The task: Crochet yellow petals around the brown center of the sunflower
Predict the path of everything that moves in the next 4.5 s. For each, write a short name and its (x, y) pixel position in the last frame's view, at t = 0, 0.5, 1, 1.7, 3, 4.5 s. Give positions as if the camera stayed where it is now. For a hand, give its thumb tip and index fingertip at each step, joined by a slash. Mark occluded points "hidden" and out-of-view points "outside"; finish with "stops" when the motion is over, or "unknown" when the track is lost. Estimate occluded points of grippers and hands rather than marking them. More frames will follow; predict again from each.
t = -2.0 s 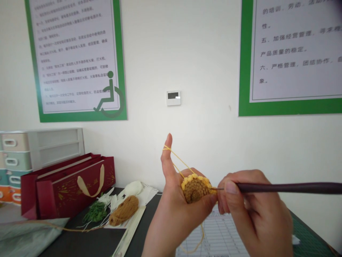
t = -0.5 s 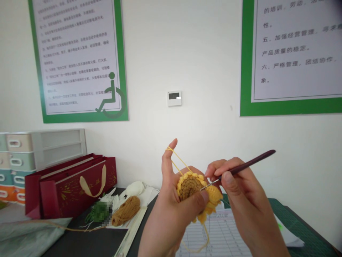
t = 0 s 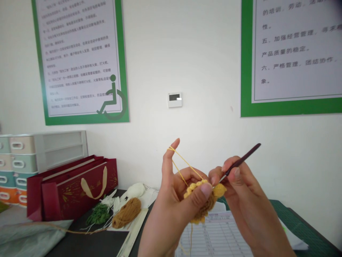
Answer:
crocheted sunflower: (202, 200) (207, 208) (208, 210) (209, 211) (206, 200) (204, 209)
dark-handled crochet hook: (238, 163) (235, 163) (243, 161) (274, 173) hidden (242, 170)
yellow yarn strand: (182, 158) (182, 159) (189, 160) (191, 161) (176, 157) (187, 160)
left hand: (211, 181)/(177, 143) (209, 179)/(172, 144) (211, 185)/(185, 148) (214, 184)/(188, 151) (216, 183)/(165, 145) (213, 192)/(183, 146)
right hand: (232, 165)/(224, 173) (229, 163)/(223, 170) (234, 166)/(227, 174) (240, 182)/(232, 188) unknown

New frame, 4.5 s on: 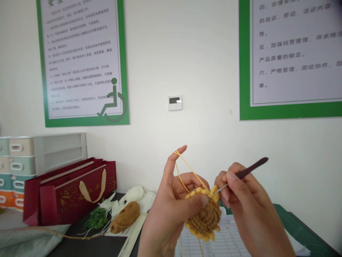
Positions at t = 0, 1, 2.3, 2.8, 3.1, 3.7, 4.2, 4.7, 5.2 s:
crocheted sunflower: (204, 213) (223, 212) (225, 207) (223, 206) (223, 210) (222, 215) (222, 210) (221, 197) (203, 196)
dark-handled crochet hook: (242, 174) (238, 171) (243, 172) (241, 171) (237, 173) (242, 173) (245, 173) (266, 188) (248, 185)
yellow yarn strand: (187, 163) (187, 180) (204, 232) (188, 174) (191, 172) (204, 168) (201, 163) (196, 173) (185, 162)
left hand: (212, 196)/(183, 149) (183, 164)/(176, 187) (228, 206)/(224, 168) (193, 172)/(195, 156) (184, 171)/(187, 187) (223, 188)/(215, 162) (219, 181)/(203, 149) (207, 181)/(205, 160) (226, 187)/(182, 146)
right hand: (228, 171)/(230, 189) (227, 175)/(223, 181) (231, 171)/(228, 177) (229, 171)/(226, 177) (226, 175)/(224, 180) (227, 181)/(224, 185) (232, 177)/(229, 179) (238, 179)/(240, 181) (225, 181)/(225, 182)

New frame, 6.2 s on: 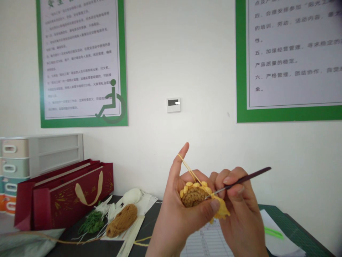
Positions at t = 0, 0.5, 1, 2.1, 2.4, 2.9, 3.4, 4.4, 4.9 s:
crocheted sunflower: (198, 199) (197, 200) (204, 202) (215, 226) (220, 226) (216, 229) (217, 225) (211, 217) (210, 209)
dark-handled crochet hook: (239, 181) (234, 177) (245, 182) (232, 174) (232, 174) (241, 175) (268, 182) (274, 198) (251, 226)
yellow yarn strand: (185, 164) (189, 166) (185, 163) (194, 174) (195, 174) (196, 177) (197, 177) (191, 174) (186, 172)
left hand: (228, 202)/(185, 146) (227, 204)/(196, 150) (216, 184)/(187, 148) (217, 205)/(203, 164) (215, 201)/(204, 163) (218, 200)/(206, 168) (215, 196)/(204, 168) (207, 189)/(197, 166) (203, 186)/(189, 163)
right hand: (237, 182)/(228, 188) (231, 174)/(227, 189) (224, 178)/(220, 181) (221, 181)/(217, 186) (227, 176)/(222, 182) (236, 181)/(227, 185) (245, 192)/(235, 196) (230, 197)/(226, 197) (221, 200)/(217, 204)

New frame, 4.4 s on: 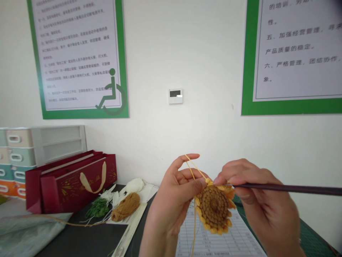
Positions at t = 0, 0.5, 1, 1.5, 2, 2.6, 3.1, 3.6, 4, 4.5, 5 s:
crocheted sunflower: (213, 206) (212, 199) (210, 194) (213, 189) (204, 184) (214, 186) (204, 193) (205, 187) (209, 184) (213, 181) (210, 183)
dark-handled crochet hook: (283, 188) (257, 216) (247, 212) (246, 209) (253, 204) (268, 197) (243, 197) (247, 195) (251, 192) (256, 188) (252, 191)
yellow yarn strand: (193, 164) (188, 162) (185, 159) (183, 157) (175, 174) (186, 178) (195, 176) (184, 174) (163, 197) (206, 205) (189, 170)
left hand: (210, 179)/(199, 157) (206, 176)/(191, 154) (208, 173)/(187, 149) (228, 189)/(181, 143) (194, 176)/(194, 153) (171, 176)/(166, 200) (201, 194)/(224, 201) (184, 170)/(184, 194) (157, 156)/(165, 162) (200, 199)/(192, 157) (172, 165)/(165, 142)
right hand: (234, 187)/(230, 187) (225, 190)/(221, 193) (226, 186)/(227, 203) (223, 187)/(230, 202) (214, 183)/(212, 186) (221, 176)/(221, 183) (208, 183)/(209, 191) (211, 179)/(212, 187) (216, 175)/(217, 183) (220, 171)/(220, 178) (217, 173)/(217, 181)

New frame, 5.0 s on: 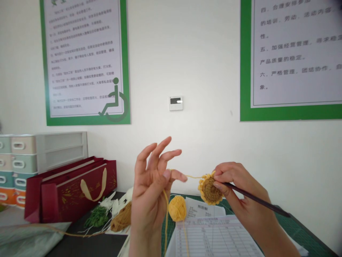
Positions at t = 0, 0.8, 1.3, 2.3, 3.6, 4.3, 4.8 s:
crocheted sunflower: (211, 189) (206, 196) (203, 200) (206, 194) (207, 186) (205, 189) (202, 209)
dark-handled crochet hook: (252, 198) (250, 204) (248, 203) (254, 214) (263, 218) (270, 212) (240, 176)
yellow yarn strand: (190, 177) (199, 169) (192, 166) (186, 160) (186, 164) (189, 168) (192, 168)
left hand: (174, 172)/(168, 149) (198, 183)/(210, 161) (203, 186)/(202, 156) (205, 180)/(187, 147) (210, 183)/(188, 151) (209, 189)/(193, 158) (211, 192)/(199, 160)
right hand: (217, 180)/(218, 187) (212, 186)/(213, 194) (210, 189)/(212, 197) (217, 193)/(216, 195) (226, 194)/(225, 196) (219, 188)/(216, 196) (224, 170)/(229, 186)

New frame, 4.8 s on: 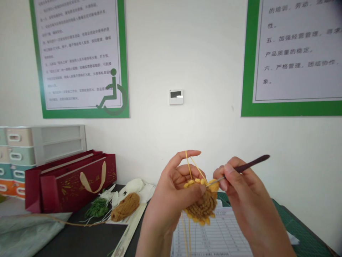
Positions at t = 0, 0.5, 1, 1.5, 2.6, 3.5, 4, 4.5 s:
crocheted sunflower: (201, 201) (191, 189) (193, 193) (197, 198) (205, 190) (207, 206) (207, 204) (210, 204)
dark-handled crochet hook: (240, 169) (240, 175) (239, 175) (239, 175) (232, 162) (240, 167) (238, 165) (245, 171)
yellow yarn strand: (192, 161) (181, 155) (190, 159) (201, 166) (188, 157) (197, 162) (196, 160) (199, 162)
left hand: (211, 185)/(199, 154) (213, 180)/(184, 144) (222, 206)/(196, 150) (225, 220)/(210, 158) (211, 167)/(192, 145) (216, 183)/(205, 150) (215, 184)/(205, 150) (220, 185)/(208, 152)
right hand: (225, 164)/(228, 180) (226, 170)/(225, 182) (234, 178)/(227, 183) (240, 172)/(235, 188) (219, 174)/(220, 170) (225, 176)/(220, 191) (217, 175)/(218, 184) (216, 174)/(224, 181)

